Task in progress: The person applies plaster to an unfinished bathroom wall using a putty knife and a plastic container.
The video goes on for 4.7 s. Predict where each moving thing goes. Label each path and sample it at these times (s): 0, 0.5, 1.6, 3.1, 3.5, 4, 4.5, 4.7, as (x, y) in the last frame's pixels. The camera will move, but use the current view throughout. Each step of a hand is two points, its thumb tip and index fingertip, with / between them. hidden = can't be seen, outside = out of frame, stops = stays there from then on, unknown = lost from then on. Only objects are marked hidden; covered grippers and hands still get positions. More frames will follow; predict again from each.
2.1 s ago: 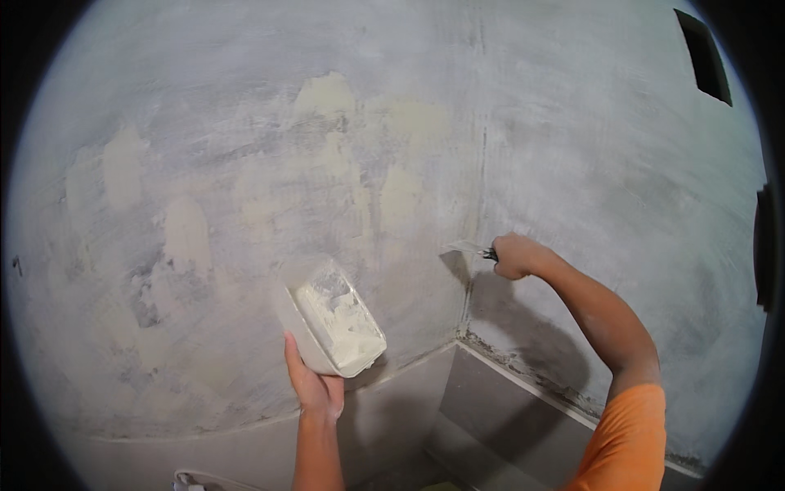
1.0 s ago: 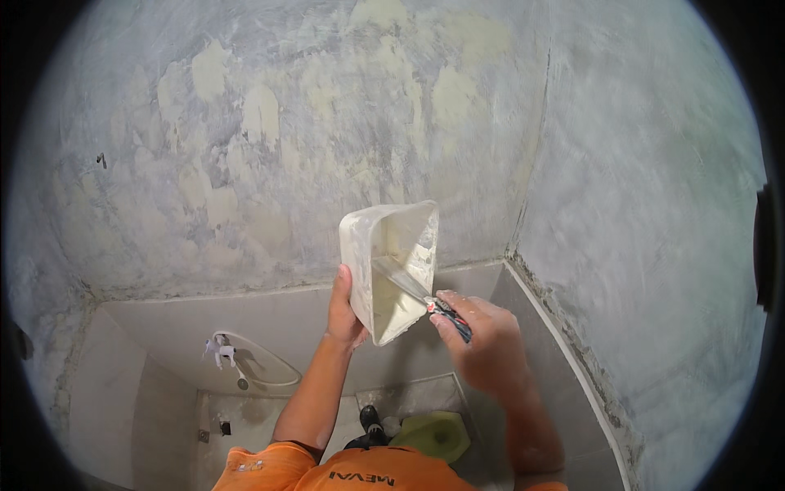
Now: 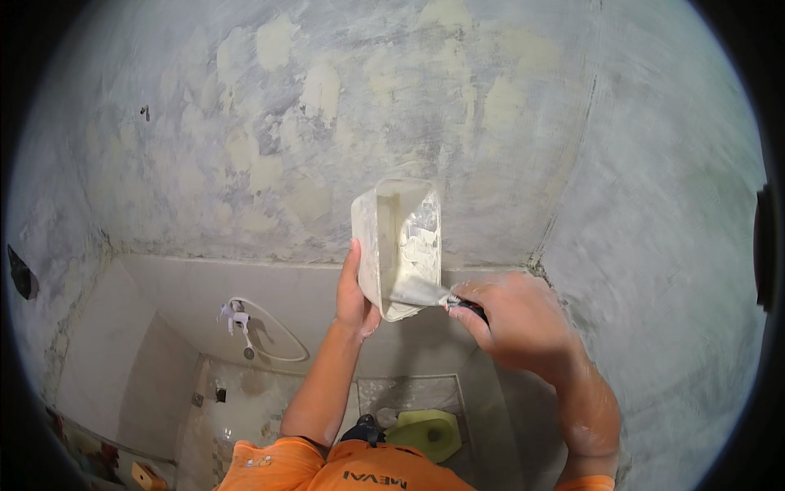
translucent plastic plaster container: (397, 248) (362, 180) (284, 160) (284, 175) (261, 181) (272, 191) (288, 182) (274, 190)
putty knife with black and red handle: (442, 298) (423, 165) (342, 26) (339, 40) (382, 91) (354, 134) (380, 91) (402, 143)
left hand: (351, 242)/(389, 233) (321, 187)/(363, 183) (245, 177)/(277, 162) (249, 190)/(274, 175) (227, 201)/(251, 182) (237, 213)/(262, 195) (251, 196)/(279, 182) (236, 208)/(261, 190)
right hand: (462, 312)/(463, 295) (443, 164)/(423, 184) (357, 42)/(354, 23) (356, 57)/(348, 44) (398, 105)/(386, 84) (373, 138)/(368, 121) (400, 117)/(390, 93) (421, 145)/(408, 127)

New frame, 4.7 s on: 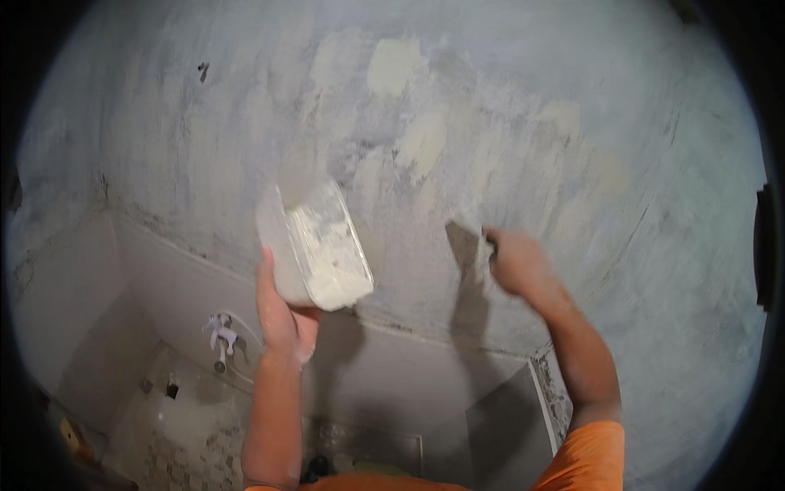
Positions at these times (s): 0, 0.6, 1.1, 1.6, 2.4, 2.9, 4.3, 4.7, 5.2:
translucent plastic plaster container: (315, 245) (282, 277) (271, 291) (277, 294) (289, 312) (305, 320) (320, 340) (322, 325) (315, 329)
putty knife with black and red handle: (480, 239) (405, 243) (367, 294) (315, 349) (304, 355) (343, 370) (333, 368) (345, 386) (344, 373)
left hand: (259, 251)/(299, 235) (239, 283)/(265, 273) (236, 287)/(260, 280) (243, 284)/(271, 284) (266, 301)/(280, 305) (278, 308)/(298, 314) (299, 338)/(319, 334) (297, 325)/(320, 326) (287, 322)/(312, 324)
right hand: (500, 250)/(493, 222) (415, 260)/(414, 239) (374, 316)/(373, 288) (312, 361)/(313, 338) (301, 359)/(311, 340) (334, 384)/(347, 371) (342, 385)/(346, 372) (339, 396)/(337, 391) (339, 390)/(343, 382)

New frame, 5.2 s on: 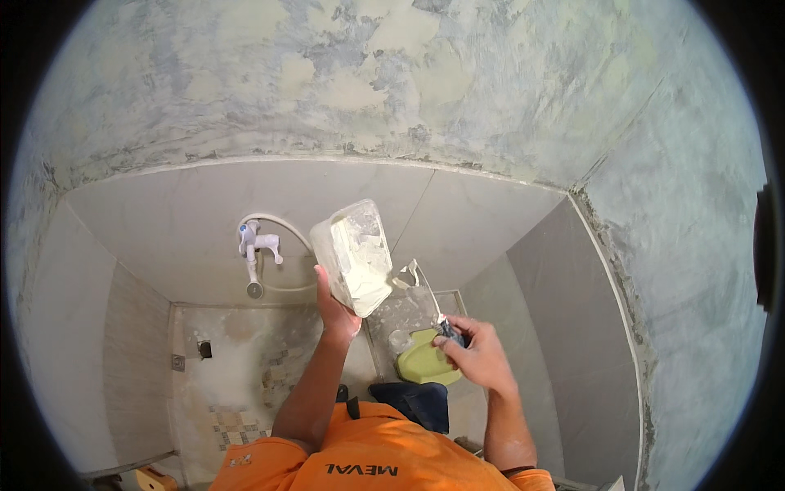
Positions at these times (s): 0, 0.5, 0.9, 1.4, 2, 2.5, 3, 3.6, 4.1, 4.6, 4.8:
translucent plastic plaster container: (353, 257) (354, 270) (387, 278) (390, 269) (391, 250) (412, 223) (434, 77) outside outside outside outside
putty knife with black and red handle: (435, 313) (406, 333) (409, 334) (412, 308) (434, 299) (478, 242) (532, 51) outside outside outside hidden
left hand: (313, 267)/(341, 249) (312, 272)/(341, 256) (339, 271)/(365, 258) (347, 268)/(382, 254) (352, 254)/(384, 245) (368, 226)/(410, 220) (386, 74)/(431, 87) outside outside outside outside
right hand: (443, 341)/(437, 324) (434, 359)/(425, 333) (430, 369)/(426, 340) (428, 346)/(430, 313) (446, 308)/(430, 311) (489, 256)/(461, 266) (541, 52)/(524, 79) outside outside outside unknown

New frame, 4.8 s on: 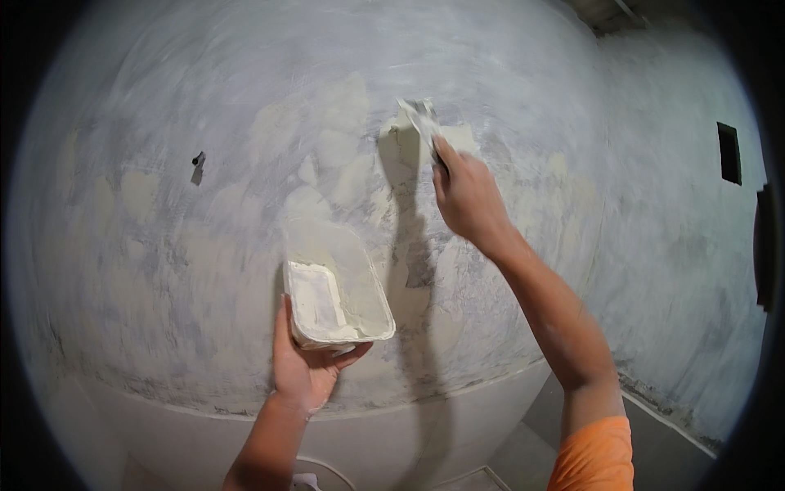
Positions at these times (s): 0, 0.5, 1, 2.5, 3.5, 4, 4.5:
putty knife with black and red handle: (428, 136) (422, 234) (436, 129) (436, 192) (431, 139) (430, 290) (400, 164)
left hand: (282, 300)/(331, 288) (275, 310)/(322, 296) (273, 311)/(316, 298) (284, 311)/(326, 297) (294, 304)/(333, 295) (280, 308)/(321, 294) (281, 308)/(319, 294)
right hand: (438, 173)/(438, 140) (429, 283)/(429, 235) (439, 176)/(443, 133) (440, 219)/(446, 187) (432, 166)/(437, 137) (435, 319)/(441, 285) (403, 201)/(409, 170)

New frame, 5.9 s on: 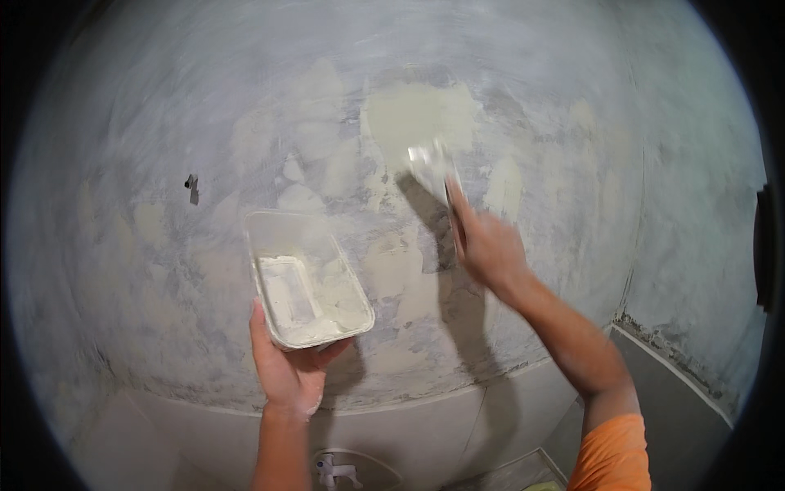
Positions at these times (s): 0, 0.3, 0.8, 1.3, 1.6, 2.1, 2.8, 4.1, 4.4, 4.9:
translucent plastic plaster container: (308, 280) (348, 281) (308, 296) (321, 313) (332, 320) (328, 338) (319, 355) (326, 362) (316, 360) (328, 364)
putty knife with black and red handle: (442, 187) (435, 123) (457, 235) (449, 318) (472, 189) (428, 329) (436, 336) (423, 332) (450, 292) (411, 364)
left hand: (252, 306)/(299, 283) (295, 301)/(339, 282) (262, 322)/(302, 297) (277, 337)/(314, 314) (286, 345)/(324, 322) (285, 360)/(319, 337) (284, 374)/(311, 355) (292, 379)/(317, 360) (287, 376)/(314, 355) (292, 380)/(318, 362)
right hand: (455, 222)/(451, 182) (443, 162)/(448, 129) (464, 272)/(468, 234) (455, 345)/(462, 312) (470, 231)/(481, 192) (431, 352)/(443, 321) (432, 368)/(446, 337) (416, 359)/(430, 330) (449, 320)/(464, 287) (407, 389)/(421, 364)

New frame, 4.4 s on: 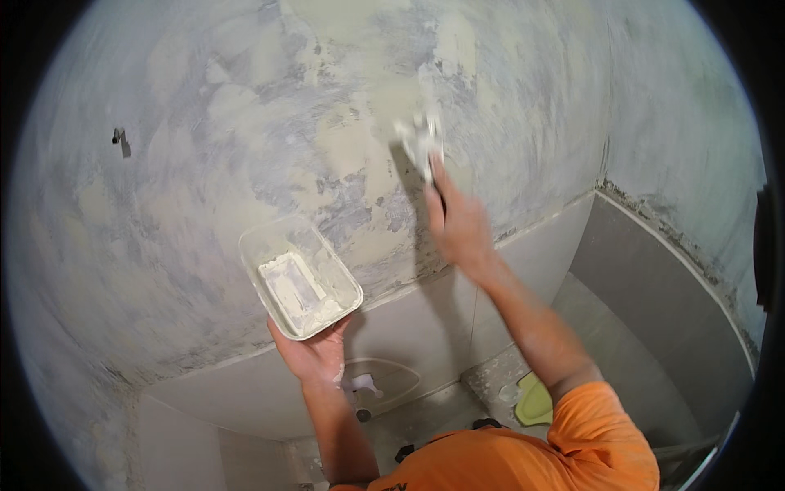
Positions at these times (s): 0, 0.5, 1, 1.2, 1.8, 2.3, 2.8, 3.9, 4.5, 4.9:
translucent plastic plaster container: (299, 277) (313, 279) (313, 286) (311, 294) (327, 301) (326, 319) (312, 322) (303, 300) (318, 296) (355, 293)
putty knife with black and red handle: (427, 160) (403, 257) (389, 193) (405, 266) (410, 236) (413, 318) (379, 349) (400, 345) (405, 336) (410, 335)
left hand: (274, 307)/(296, 274) (281, 310)/(303, 282) (281, 317)/(300, 288) (281, 322)/(302, 296) (293, 330)/(315, 305) (290, 342)/(311, 319) (278, 343)/(298, 319) (273, 334)/(284, 304) (299, 338)/(300, 307) (314, 320)/(330, 296)
right hand: (433, 191)/(441, 152) (406, 287)/(413, 255) (389, 233)/(400, 195) (405, 291)/(412, 258) (416, 273)/(418, 231) (428, 341)/(406, 300) (399, 372)/(379, 349) (417, 359)/(401, 348) (414, 359)/(400, 339) (416, 353)/(403, 330)

